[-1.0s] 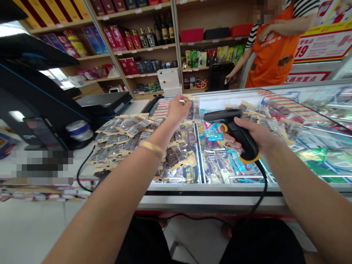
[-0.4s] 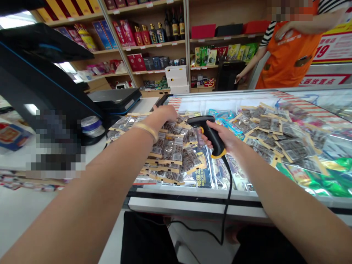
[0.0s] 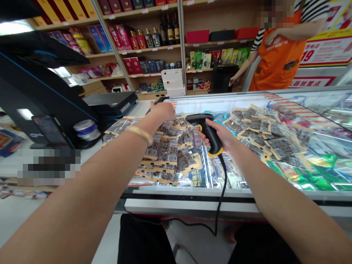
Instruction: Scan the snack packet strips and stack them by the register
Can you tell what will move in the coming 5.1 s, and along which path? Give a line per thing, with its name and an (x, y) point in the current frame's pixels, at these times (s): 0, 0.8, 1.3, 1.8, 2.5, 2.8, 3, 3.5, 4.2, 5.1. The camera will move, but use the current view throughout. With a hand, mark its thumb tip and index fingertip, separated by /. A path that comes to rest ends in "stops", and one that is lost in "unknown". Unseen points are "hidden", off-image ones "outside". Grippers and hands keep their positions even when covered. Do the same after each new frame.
black and yellow barcode scanner: (208, 131) (324, 176) (317, 180) (311, 182) (269, 163) (232, 160) (231, 161) (299, 166) outside (314, 177)
clear snack packet strip with tan edges: hidden (247, 145) (242, 138) (239, 143) (208, 135) (189, 143) (189, 142) (184, 141) stops
clear snack packet strip with tan edges: hidden hidden hidden hidden hidden hidden hidden hidden (279, 141) (243, 135)
left hand: (173, 113)/(172, 113) (253, 146)/(229, 137) (247, 138)/(237, 131) (247, 138)/(240, 132) (211, 128)/(206, 117) (189, 141)/(191, 134) (189, 143)/(190, 140) (230, 136)/(228, 128) (282, 145)/(274, 141) (243, 135)/(241, 137)
right hand: (204, 120)/(199, 128) (323, 161)/(298, 165) (317, 168)/(296, 174) (304, 168)/(289, 176) (264, 151)/(255, 160) (226, 147)/(222, 158) (224, 148)/(221, 159) (294, 149)/(283, 158) outside/(340, 165) (304, 159)/(296, 170)

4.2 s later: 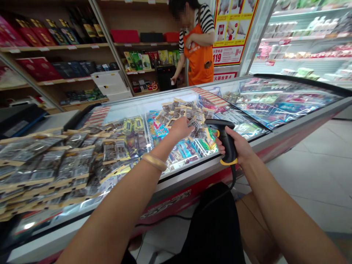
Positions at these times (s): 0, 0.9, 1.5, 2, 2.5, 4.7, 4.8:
black and yellow barcode scanner: (225, 138) (201, 146) (166, 145) (143, 155) (154, 148) (196, 150) (186, 145)
clear snack packet strip with tan edges: (191, 126) (167, 129) (113, 125) (88, 143) hidden hidden hidden
clear snack packet strip with tan edges: hidden hidden hidden hidden hidden (162, 131) (146, 127)
left hand: (193, 129)/(189, 127) (167, 128)/(168, 131) (111, 127)/(101, 108) (90, 144)/(94, 134) (103, 135)/(103, 124) (154, 125)/(150, 129) (137, 119)/(132, 123)
right hand: (223, 127)/(216, 133) (193, 135)/(193, 145) (158, 135)/(158, 145) (135, 146)/(133, 155) (147, 137)/(144, 147) (188, 142)/(188, 150) (179, 137)/(178, 145)

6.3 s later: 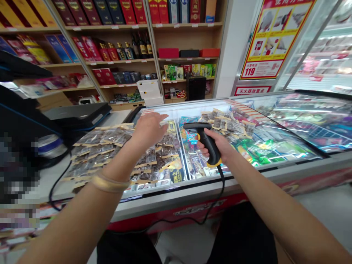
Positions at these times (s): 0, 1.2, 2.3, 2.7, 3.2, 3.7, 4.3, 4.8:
black and yellow barcode scanner: (206, 140) (263, 149) (248, 147) (198, 136) (151, 135) (152, 133) (154, 133) (185, 127)
clear snack packet strip with tan edges: hidden (221, 141) (207, 126) (129, 111) (125, 136) (125, 135) hidden hidden
left hand: (167, 125)/(167, 117) (221, 134)/(219, 138) (203, 123)/(202, 120) (125, 109)/(123, 102) (123, 133)/(125, 128) (127, 131)/(129, 126) (122, 134)/(125, 126) (148, 131)/(147, 114)
right hand: (201, 129)/(198, 139) (261, 139)/(252, 146) (245, 137)/(238, 143) (193, 125)/(189, 135) (148, 126)/(142, 134) (149, 125)/(144, 132) (154, 124)/(147, 132) (183, 115)/(176, 126)

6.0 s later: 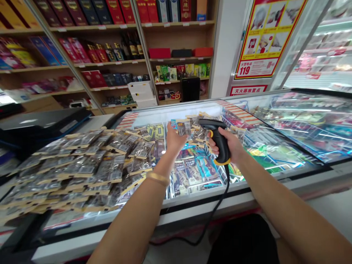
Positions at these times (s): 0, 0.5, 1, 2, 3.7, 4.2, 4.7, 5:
black and yellow barcode scanner: (219, 138) (211, 149) (211, 147) (147, 149) (233, 148) (234, 145) (144, 141) (123, 153)
clear snack packet strip with tan edges: (182, 128) (169, 131) (170, 131) (98, 144) hidden hidden hidden hidden
clear snack packet strip with tan edges: hidden hidden hidden hidden (190, 126) (194, 124) (82, 130) (83, 147)
left hand: (189, 135)/(176, 125) (174, 133)/(173, 132) (170, 133)/(170, 130) (111, 142)/(110, 135) (190, 130)/(189, 132) (185, 126)/(186, 132) (72, 129)/(77, 135) (90, 146)/(89, 137)
right hand: (215, 128)/(210, 136) (204, 141)/(202, 150) (206, 137)/(203, 145) (144, 138)/(137, 148) (231, 138)/(223, 145) (232, 136)/(224, 143) (139, 128)/(133, 139) (117, 141)/(112, 153)

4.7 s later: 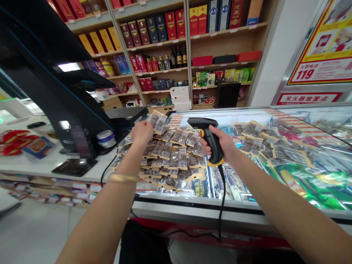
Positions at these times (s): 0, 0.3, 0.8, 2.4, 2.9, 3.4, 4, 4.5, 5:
black and yellow barcode scanner: (210, 137) (186, 145) (200, 138) (293, 161) (269, 142) (193, 147) (231, 142) (343, 161) (351, 162)
clear snack packet strip with tan edges: (157, 122) (154, 135) hidden hidden hidden hidden hidden hidden hidden
clear snack packet strip with tan edges: hidden hidden hidden (242, 133) (212, 116) hidden hidden hidden hidden
left hand: (153, 121)/(153, 125) (160, 135)/(157, 128) (163, 124)/(157, 118) (237, 134)/(237, 138) (207, 117)/(206, 111) unknown
right hand: (206, 126)/(201, 134) (182, 134)/(178, 143) (198, 126)/(191, 135) (288, 149)/(278, 157) (268, 131)/(256, 140) (191, 136)/(185, 145) (230, 130)/(222, 139) (343, 146)/(328, 155) (351, 147)/(335, 157)

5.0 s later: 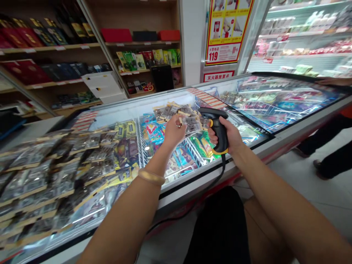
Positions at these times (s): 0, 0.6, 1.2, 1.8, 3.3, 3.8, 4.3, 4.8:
black and yellow barcode scanner: (218, 127) (169, 142) (170, 140) (78, 167) (221, 140) (217, 146) (216, 146) (183, 133)
clear snack packet strip with tan edges: (190, 123) (133, 125) (136, 128) (1, 176) hidden hidden hidden hidden
clear snack packet strip with tan edges: hidden hidden hidden hidden (175, 122) (176, 125) (178, 126) (124, 112)
left hand: (185, 127)/(183, 118) (137, 135)/(135, 133) (134, 135)/(128, 124) outside (182, 127)/(177, 125) (177, 126)/(177, 123) (178, 127)/(178, 126) (117, 118)/(114, 106)
right hand: (217, 115)/(212, 125) (161, 131)/(162, 141) (163, 129)/(162, 139) (67, 154)/(66, 167) (219, 128)/(211, 136) (212, 133)/(205, 143) (211, 134)/(206, 144) (180, 120)/(174, 132)

